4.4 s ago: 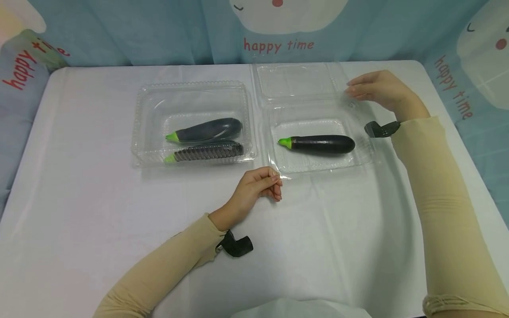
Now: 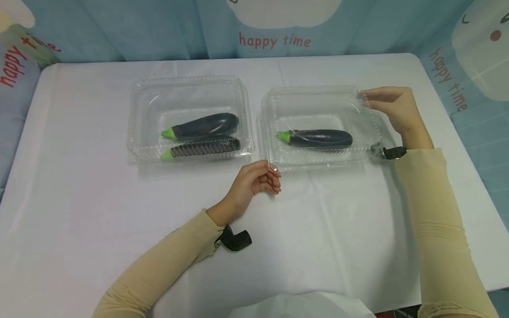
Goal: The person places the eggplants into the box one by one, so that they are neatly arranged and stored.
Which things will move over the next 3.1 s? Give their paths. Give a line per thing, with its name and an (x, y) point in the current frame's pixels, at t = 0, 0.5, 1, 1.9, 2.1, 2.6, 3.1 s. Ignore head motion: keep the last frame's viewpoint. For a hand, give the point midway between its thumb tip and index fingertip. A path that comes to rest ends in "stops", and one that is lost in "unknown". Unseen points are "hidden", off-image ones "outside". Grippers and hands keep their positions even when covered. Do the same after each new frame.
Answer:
right hand: (362, 97) (361, 96) (360, 97) (358, 98) (359, 98) (367, 117) (376, 146)

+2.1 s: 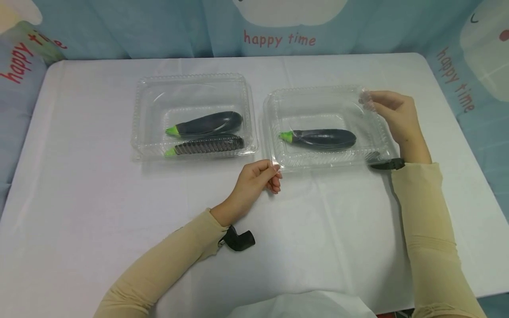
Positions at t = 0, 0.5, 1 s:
right hand: (364, 98) (372, 117) (380, 147)

